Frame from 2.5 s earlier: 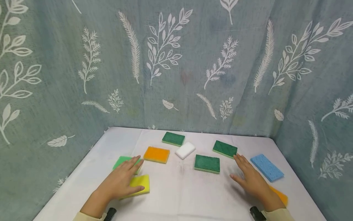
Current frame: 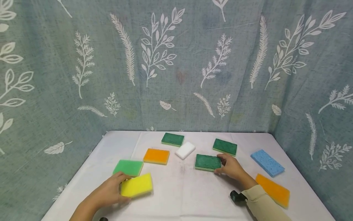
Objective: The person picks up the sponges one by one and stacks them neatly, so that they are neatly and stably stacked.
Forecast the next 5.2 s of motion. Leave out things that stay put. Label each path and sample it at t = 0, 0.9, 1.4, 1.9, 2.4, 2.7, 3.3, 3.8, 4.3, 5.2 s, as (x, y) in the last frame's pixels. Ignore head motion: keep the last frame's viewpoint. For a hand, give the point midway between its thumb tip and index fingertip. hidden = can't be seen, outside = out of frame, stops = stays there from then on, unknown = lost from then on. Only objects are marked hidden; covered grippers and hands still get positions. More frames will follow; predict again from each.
yellow sponge: (137, 185) (154, 173) (166, 169) (175, 167) (181, 166) (184, 164) (192, 166) (197, 167) (199, 167) (200, 167)
dark green sponge: (208, 163) (204, 167) (200, 170) (200, 171) (200, 171) (200, 171) (202, 175) (200, 177) stops
left hand: (127, 188) (143, 176) (154, 170) (163, 168) (169, 167) (172, 165) (180, 166) (185, 166) (187, 167) (188, 167)
right hand: (208, 162) (204, 167) (201, 169) (200, 169) (200, 170) (200, 170) (200, 170) (201, 168) stops

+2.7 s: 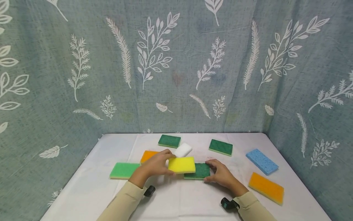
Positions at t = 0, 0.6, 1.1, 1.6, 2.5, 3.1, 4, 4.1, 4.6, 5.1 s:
yellow sponge: (181, 165) (189, 166) (194, 167) stops
dark green sponge: (197, 171) (199, 175) (197, 177) stops
left hand: (169, 166) (177, 167) (182, 167) (184, 168) (185, 168) (181, 169) (153, 166) (149, 166) (132, 164) (122, 170)

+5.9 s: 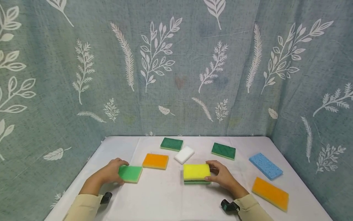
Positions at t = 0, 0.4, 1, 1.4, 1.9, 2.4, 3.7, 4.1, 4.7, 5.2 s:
light green sponge: (129, 174) (130, 173) (139, 169) (147, 166) (157, 164) (168, 163) (187, 163) (192, 165) (198, 167) (198, 167)
left hand: (121, 174) (122, 174) (131, 169) (139, 167) (150, 165) (160, 164) (178, 163) (184, 164) (188, 167) (189, 167)

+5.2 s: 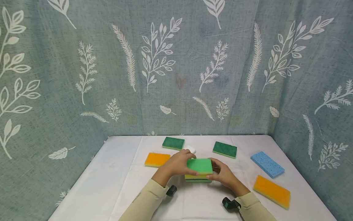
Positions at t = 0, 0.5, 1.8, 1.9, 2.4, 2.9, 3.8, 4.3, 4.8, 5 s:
left hand: (191, 166) (191, 167) (180, 168) (177, 169) (164, 165) (155, 160) (150, 158) (150, 160) stops

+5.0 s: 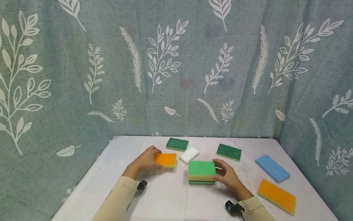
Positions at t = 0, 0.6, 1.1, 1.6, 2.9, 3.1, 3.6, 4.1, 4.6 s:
small orange sponge: (165, 160) (168, 159) (172, 160) (178, 158) (197, 162) (200, 163) (203, 165) stops
left hand: (157, 161) (160, 161) (164, 161) (170, 159) (188, 162) (191, 163) (194, 164) stops

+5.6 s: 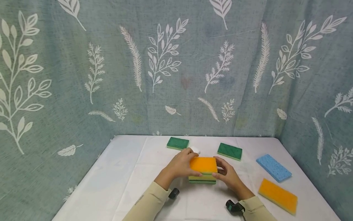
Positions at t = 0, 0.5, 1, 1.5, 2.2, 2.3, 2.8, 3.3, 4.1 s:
left hand: (194, 165) (193, 165) (189, 165) (179, 161) (171, 149) (169, 146) (168, 142) (171, 143) (167, 142)

